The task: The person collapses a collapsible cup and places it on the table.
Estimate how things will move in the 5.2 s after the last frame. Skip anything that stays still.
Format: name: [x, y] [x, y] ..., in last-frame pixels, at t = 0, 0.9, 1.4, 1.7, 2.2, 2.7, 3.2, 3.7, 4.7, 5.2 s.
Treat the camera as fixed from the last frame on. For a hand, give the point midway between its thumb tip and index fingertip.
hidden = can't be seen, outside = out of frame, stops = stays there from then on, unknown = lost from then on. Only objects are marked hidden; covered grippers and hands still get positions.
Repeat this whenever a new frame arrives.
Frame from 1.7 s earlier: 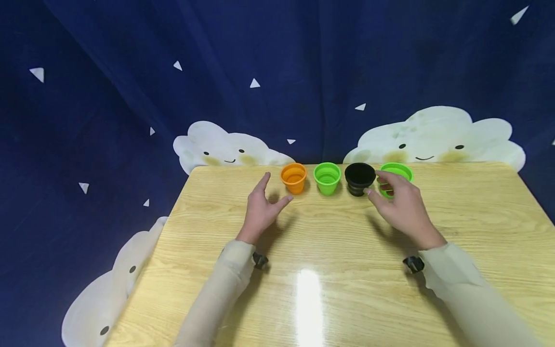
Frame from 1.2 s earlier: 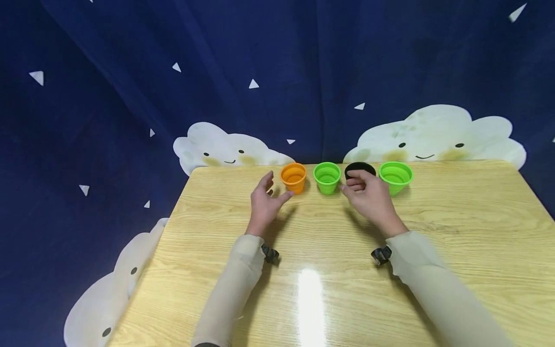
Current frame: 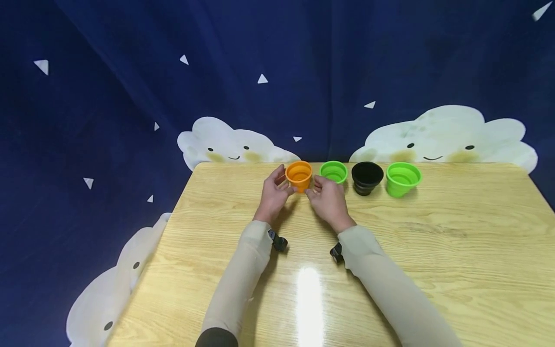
orange collapsible cup: [299, 176] [298, 176] [298, 177] [300, 178] [314, 180] [343, 187] [352, 190] [354, 190] [355, 192] [354, 197]
left hand: [292, 176] [294, 176] [292, 176] [294, 177] [307, 178] [334, 185] [346, 188] [351, 194] [351, 194] [349, 199]
right hand: [311, 183] [309, 175] [308, 175] [310, 175] [326, 177] [356, 184] [366, 189] [367, 188] [365, 195] [369, 201]

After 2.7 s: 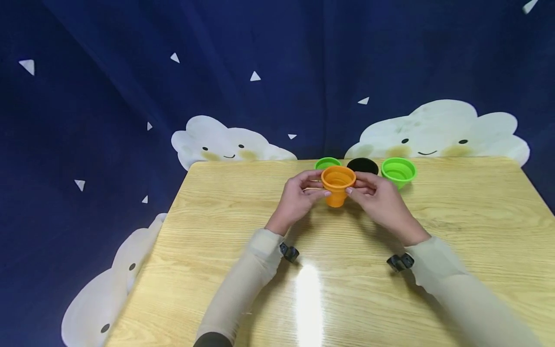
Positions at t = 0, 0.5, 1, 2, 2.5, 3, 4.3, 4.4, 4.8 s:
orange collapsible cup: [337, 184] [347, 187] [349, 187] [349, 189] [349, 194] [351, 203] [357, 191] [357, 191] [349, 189]
left hand: [329, 182] [341, 185] [346, 191] [346, 191] [344, 196] [346, 194] [345, 200] [346, 201] [343, 193]
right hand: [351, 181] [360, 185] [362, 184] [360, 192] [364, 197] [369, 196] [365, 184] [365, 184] [361, 179]

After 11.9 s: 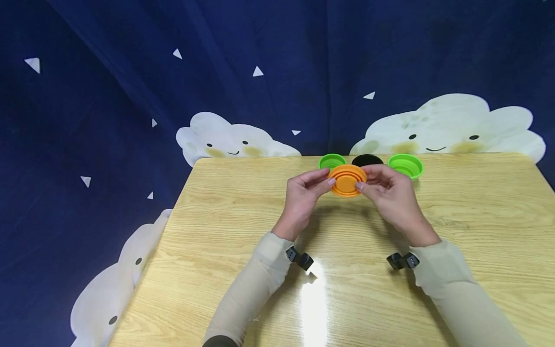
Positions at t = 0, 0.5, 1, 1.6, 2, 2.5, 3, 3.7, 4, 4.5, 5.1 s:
orange collapsible cup: [347, 180] [351, 180] [351, 179] [337, 179] [326, 180] [311, 179] [298, 178] stops
left hand: [334, 175] [334, 177] [335, 179] [327, 179] [319, 184] [308, 185] [298, 186] stops
right hand: [360, 178] [360, 179] [360, 176] [349, 178] [340, 182] [323, 183] [312, 184] [308, 185] [310, 186] stops

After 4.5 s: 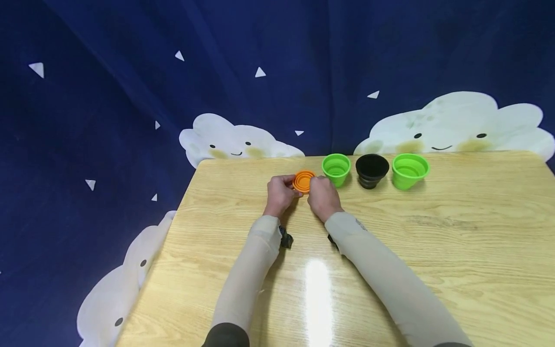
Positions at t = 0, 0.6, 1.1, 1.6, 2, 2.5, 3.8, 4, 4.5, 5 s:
small green collapsible cup: [336, 169] [336, 169] [336, 169] [336, 169] [335, 169] [337, 169] [348, 179] [352, 178] [358, 177] [359, 178]
left hand: [301, 185] [300, 186] [305, 180] [323, 171] [332, 170] [333, 169] [339, 174] [342, 173] [348, 180] [350, 181]
right hand: [315, 190] [315, 190] [321, 190] [343, 182] [347, 177] [345, 173] [359, 183] [362, 187] [365, 186] [366, 183]

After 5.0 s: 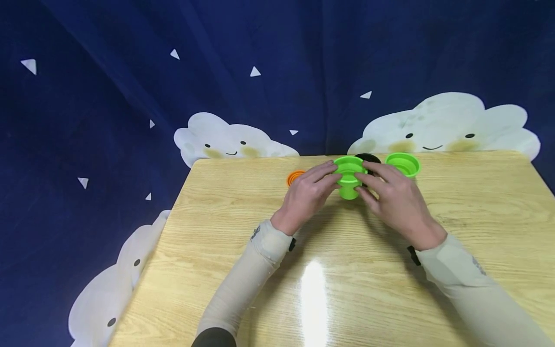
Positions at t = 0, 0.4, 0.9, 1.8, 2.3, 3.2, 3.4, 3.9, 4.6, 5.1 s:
small green collapsible cup: [349, 176] [349, 184] [348, 197] [358, 182] [348, 178] [346, 172] [346, 172] [344, 172] [349, 176] [346, 172]
left hand: [343, 180] [342, 182] [343, 181] [347, 192] [342, 184] [340, 185] [338, 181] [333, 173] [338, 179] [335, 174]
right hand: [359, 182] [362, 182] [363, 183] [365, 172] [359, 167] [357, 183] [360, 181] [362, 166] stops

